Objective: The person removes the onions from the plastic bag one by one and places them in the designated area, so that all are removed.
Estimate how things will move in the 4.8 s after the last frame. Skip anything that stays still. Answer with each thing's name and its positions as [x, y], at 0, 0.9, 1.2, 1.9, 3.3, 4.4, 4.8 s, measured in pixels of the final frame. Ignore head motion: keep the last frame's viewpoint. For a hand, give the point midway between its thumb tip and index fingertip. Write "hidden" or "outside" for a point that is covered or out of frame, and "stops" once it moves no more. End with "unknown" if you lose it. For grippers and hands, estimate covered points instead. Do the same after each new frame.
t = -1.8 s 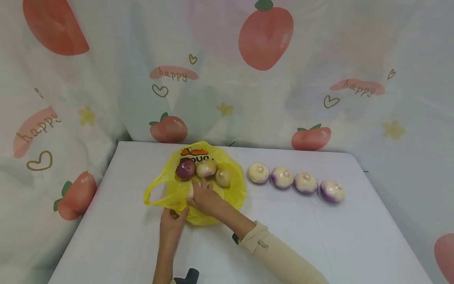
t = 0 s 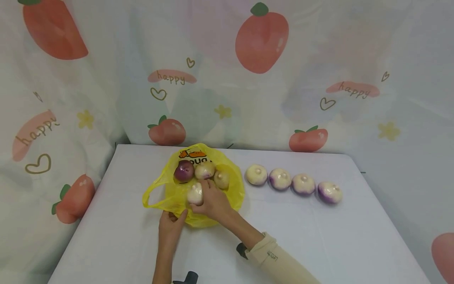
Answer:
white onion with purple base: [196, 194] [199, 194] [198, 193] [205, 185] [218, 185] [236, 194] [246, 197]
right hand: [203, 192] [206, 192] [205, 191] [215, 183] [227, 185] [245, 194] [254, 197]

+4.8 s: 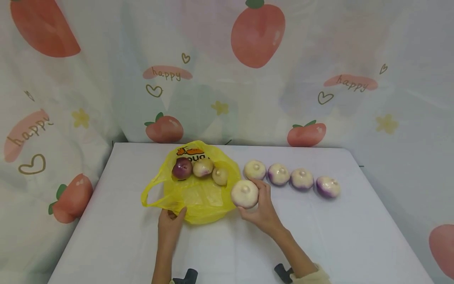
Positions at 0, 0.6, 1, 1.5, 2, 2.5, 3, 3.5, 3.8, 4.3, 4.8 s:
white onion with purple base: [245, 194] [255, 193] [259, 193] [256, 197] [251, 205] stops
right hand: [253, 194] [263, 191] [268, 191] [264, 195] [261, 204] [264, 202] [265, 201] [266, 198] [267, 192] [268, 188] [267, 186]

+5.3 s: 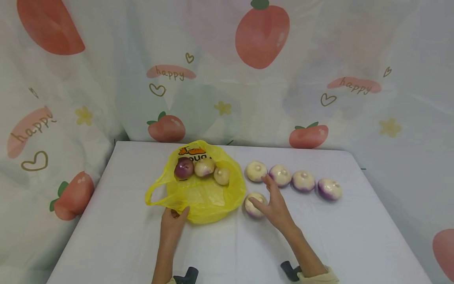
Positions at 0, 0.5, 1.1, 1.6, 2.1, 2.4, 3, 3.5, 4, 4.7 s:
right hand: [265, 186] [259, 185] [249, 182] [241, 181] [233, 180] [229, 180] [221, 179] stops

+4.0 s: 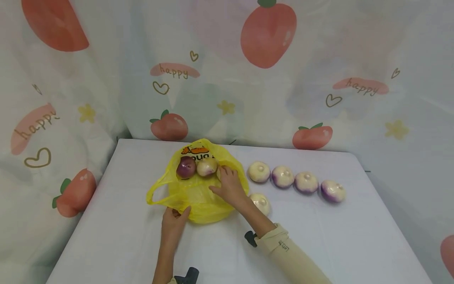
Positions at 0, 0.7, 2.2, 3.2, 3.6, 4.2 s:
white onion with purple base: [223, 176] [222, 175] [214, 186] [210, 191] stops
right hand: [223, 176] [224, 178] [223, 184] [218, 190] stops

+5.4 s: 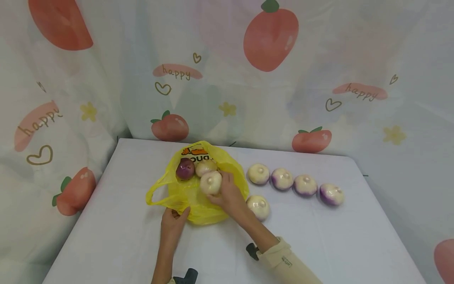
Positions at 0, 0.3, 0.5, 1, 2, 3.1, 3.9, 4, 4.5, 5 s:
white onion with purple base: [211, 182] [214, 180] [214, 181] [213, 183] [229, 182] [249, 180] [272, 187] [274, 188] [280, 194] [283, 198]
right hand: [221, 183] [225, 180] [225, 181] [225, 185] [240, 183] [260, 183] [283, 188] [285, 189] [290, 194] [293, 199]

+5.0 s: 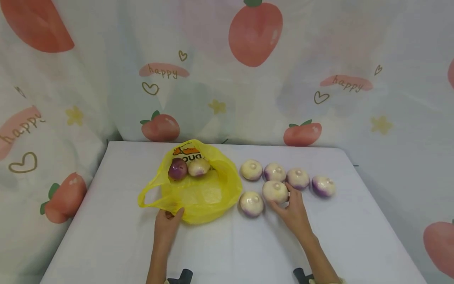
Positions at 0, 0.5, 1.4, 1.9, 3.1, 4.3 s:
white onion with purple base: [275, 192] [275, 196] [277, 202] stops
right hand: [286, 193] [286, 195] [289, 201] [290, 203] [288, 190] [266, 179]

